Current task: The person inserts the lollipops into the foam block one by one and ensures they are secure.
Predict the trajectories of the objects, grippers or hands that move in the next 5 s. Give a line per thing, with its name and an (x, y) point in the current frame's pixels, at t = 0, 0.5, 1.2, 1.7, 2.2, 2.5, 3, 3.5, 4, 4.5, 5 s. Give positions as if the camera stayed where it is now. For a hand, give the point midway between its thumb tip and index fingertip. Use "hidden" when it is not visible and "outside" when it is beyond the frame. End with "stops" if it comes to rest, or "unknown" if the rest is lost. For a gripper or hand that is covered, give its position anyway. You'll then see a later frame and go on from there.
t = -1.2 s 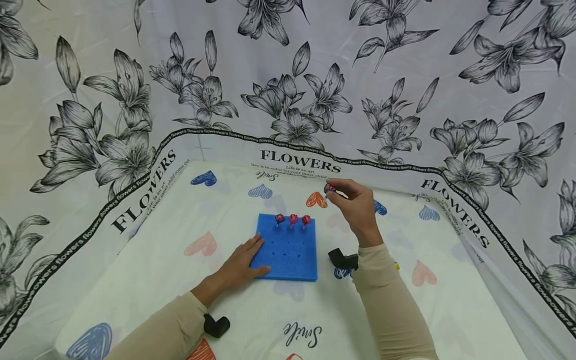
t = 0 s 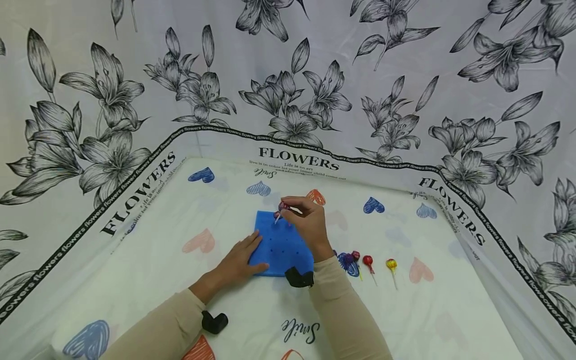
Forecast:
purple and red lollipop: (283, 207) (276, 214) (272, 224) stops
right hand: (277, 206) (267, 213) (263, 224) (261, 229) (264, 225) (270, 216) (298, 196) (334, 191) (375, 201) (393, 216) (391, 231)

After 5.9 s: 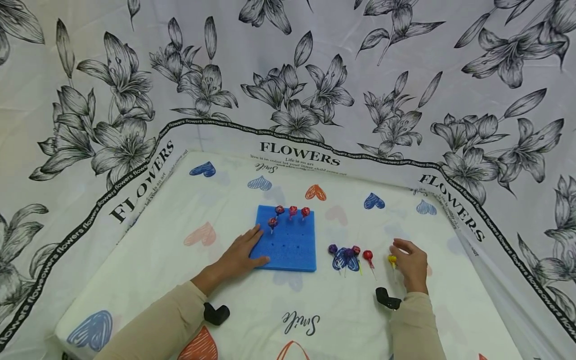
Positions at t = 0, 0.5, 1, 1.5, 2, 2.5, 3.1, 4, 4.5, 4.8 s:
yellow lollipop: (392, 259) (389, 258) (390, 256) (381, 229) (361, 212) (343, 206) (309, 210) (294, 220) (291, 224) (290, 224)
right hand: (389, 244) (388, 249) (389, 246) (378, 224) (358, 210) (338, 204) (303, 208) (286, 219) stops

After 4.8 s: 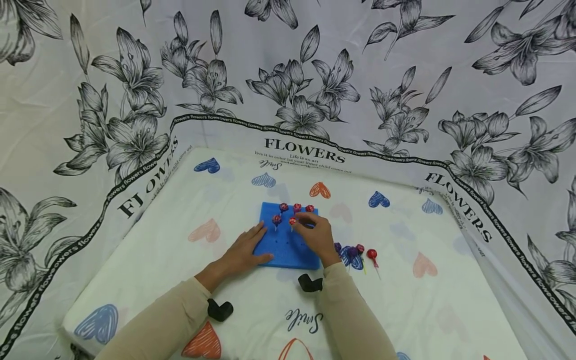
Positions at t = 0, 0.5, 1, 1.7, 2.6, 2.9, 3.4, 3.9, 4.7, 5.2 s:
red lollipop: (372, 254) (372, 254) (372, 254) (372, 254) (372, 255) (371, 254) (377, 236) (369, 217) (343, 199) (323, 206)
right hand: (288, 220) (319, 204) (353, 195) (369, 218) (363, 244) (363, 247) (372, 231) (366, 215) (339, 197) (319, 204)

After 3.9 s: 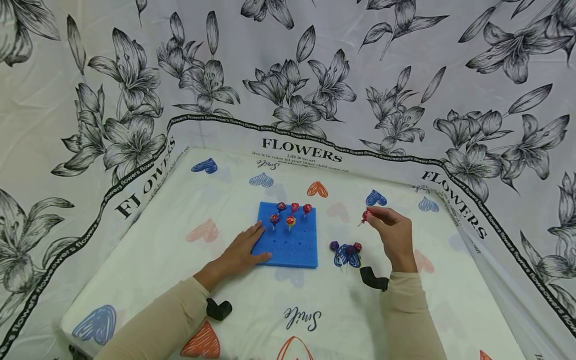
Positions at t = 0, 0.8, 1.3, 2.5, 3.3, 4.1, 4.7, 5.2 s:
red lollipop: (366, 215) (340, 198) (321, 204) (307, 221) stops
right hand: (363, 213) (336, 196) (316, 202) (300, 220) (314, 210) (351, 218) (349, 237) (351, 237)

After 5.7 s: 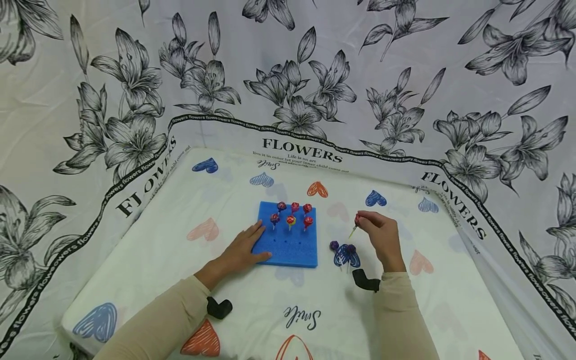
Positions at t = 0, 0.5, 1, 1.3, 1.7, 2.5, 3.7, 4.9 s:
pinkish-red lollipop: (358, 220) (338, 210) (310, 212) (302, 212) (290, 219) (278, 230) stops
right hand: (354, 217) (334, 208) (304, 210) (298, 211) (283, 217) (269, 230) (280, 229) (340, 222)

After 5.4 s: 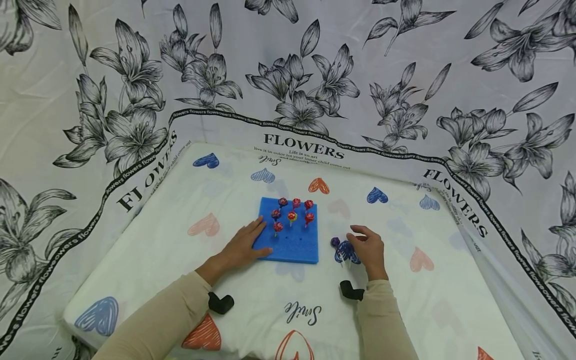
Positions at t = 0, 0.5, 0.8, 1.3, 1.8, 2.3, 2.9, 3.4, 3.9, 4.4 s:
dark purple lollipop: (352, 245) (353, 245) (353, 244) (353, 234) (354, 222) (350, 212) (332, 207) (312, 208) (301, 217) (294, 223)
right hand: (344, 232) (346, 239) (346, 239) (347, 230) (350, 220) (347, 211) (328, 206) (307, 208) (294, 217) (287, 223)

